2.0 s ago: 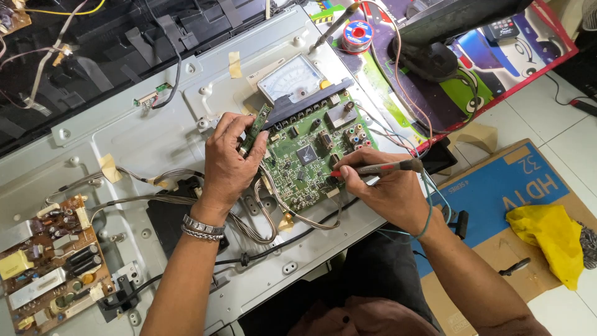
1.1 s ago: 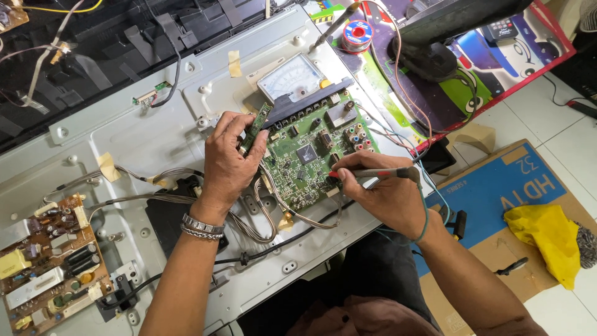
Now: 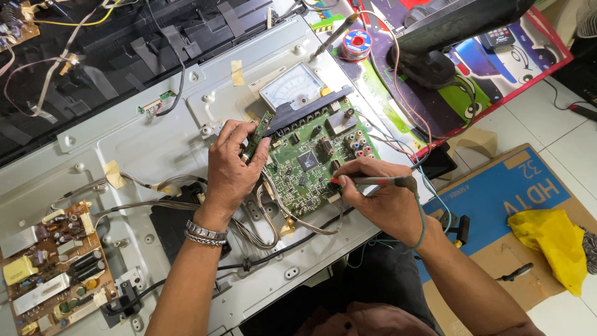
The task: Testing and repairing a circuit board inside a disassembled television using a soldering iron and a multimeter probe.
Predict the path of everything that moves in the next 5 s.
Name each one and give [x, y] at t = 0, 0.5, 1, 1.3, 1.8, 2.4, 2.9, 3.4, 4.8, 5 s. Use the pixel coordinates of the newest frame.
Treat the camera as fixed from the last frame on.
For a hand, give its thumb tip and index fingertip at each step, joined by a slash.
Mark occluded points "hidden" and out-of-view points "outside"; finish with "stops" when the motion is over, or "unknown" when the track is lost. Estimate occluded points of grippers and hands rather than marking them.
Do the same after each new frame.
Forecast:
red and grey multimeter probe: [374, 181] [377, 181] [374, 174] [372, 172] [369, 169] stops
right hand: [340, 175]/[333, 174] [344, 174]/[335, 172] [340, 169]/[333, 169] [338, 169]/[331, 171] [332, 167]/[328, 173] [332, 167]/[328, 173] [332, 166]/[328, 173] stops

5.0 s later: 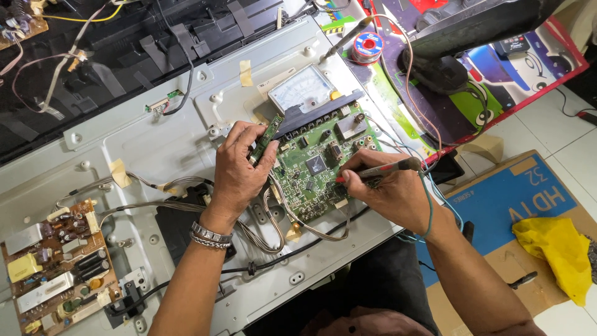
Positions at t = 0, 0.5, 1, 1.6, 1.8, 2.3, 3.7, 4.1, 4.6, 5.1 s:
red and grey multimeter probe: [378, 172] [378, 171] [379, 171] [386, 169] [387, 169] [364, 159] [316, 162] [316, 162] [346, 163] [384, 168]
right hand: [342, 168]/[340, 174] [343, 169]/[340, 174] [341, 170]/[339, 175] [353, 167]/[345, 169] [354, 165]/[343, 163] [330, 153]/[321, 146] [288, 160]/[280, 155] [289, 160]/[280, 153] [313, 158]/[304, 149] [355, 161]/[346, 149]

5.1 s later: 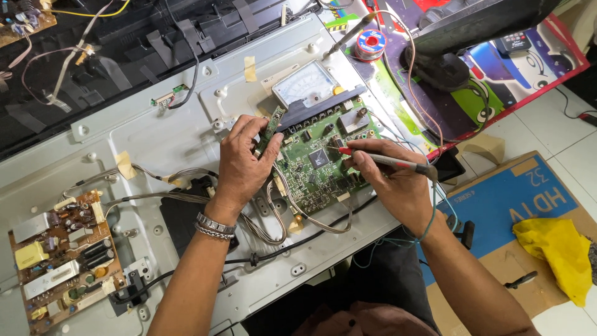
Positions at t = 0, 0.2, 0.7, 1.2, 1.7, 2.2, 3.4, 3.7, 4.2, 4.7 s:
red and grey multimeter probe: [386, 161] [386, 159] [385, 163] [338, 197] [334, 198] [336, 199] [349, 187] stops
right hand: [357, 153]/[348, 142] [355, 150]/[348, 138] [358, 148]/[352, 137] [321, 199]/[309, 162] [317, 211]/[309, 163] [315, 210]/[308, 164] [324, 177]/[312, 166] stops

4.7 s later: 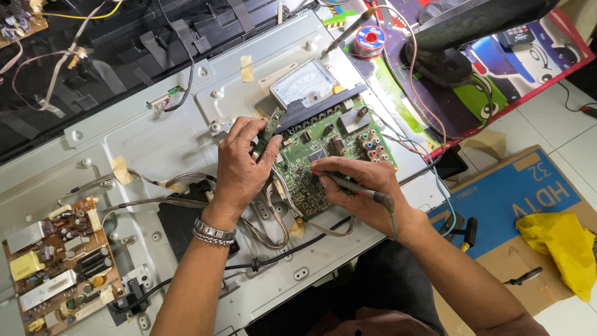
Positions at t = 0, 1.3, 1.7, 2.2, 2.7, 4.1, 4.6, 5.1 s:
red and grey multimeter probe: [352, 187] [361, 202] [350, 205] stops
right hand: [324, 176]/[312, 169] [334, 191]/[325, 176] [321, 191]/[314, 182] stops

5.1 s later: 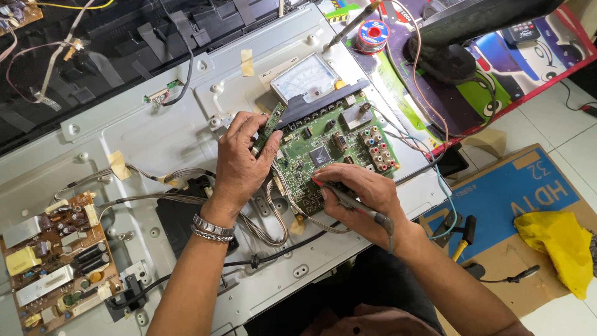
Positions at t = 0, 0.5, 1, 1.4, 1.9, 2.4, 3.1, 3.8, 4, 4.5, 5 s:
red and grey multimeter probe: [353, 202] [352, 201] [353, 202] [353, 203] [353, 203] [370, 201] [353, 203] stops
right hand: [322, 187]/[316, 180] [323, 186]/[317, 180] [323, 187]/[316, 178] [322, 188]/[317, 181] [323, 186]/[317, 179] [335, 186]/[327, 175] [323, 192]/[311, 187] stops

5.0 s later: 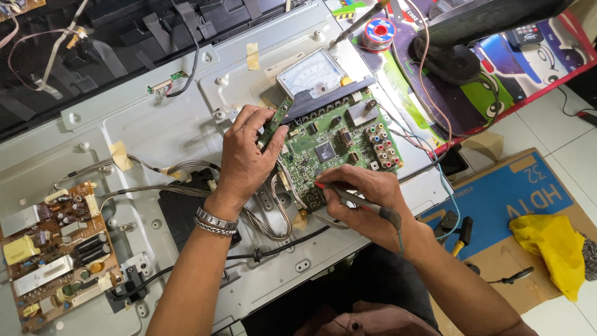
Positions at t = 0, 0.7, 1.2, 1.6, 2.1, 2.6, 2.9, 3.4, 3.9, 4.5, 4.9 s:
red and grey multimeter probe: [357, 201] [356, 200] [357, 200] [357, 200] [360, 206] [359, 206] [359, 204] [361, 206] [388, 176] [353, 145] [354, 144]
right hand: [327, 188]/[318, 182] [326, 190]/[316, 184] [326, 189]/[316, 183] [326, 189]/[318, 184] [331, 194]/[321, 190] [329, 193]/[321, 188] [329, 190]/[321, 187] [330, 192]/[321, 187] [355, 161]/[345, 149] [322, 134]/[314, 128] [323, 135]/[313, 129]

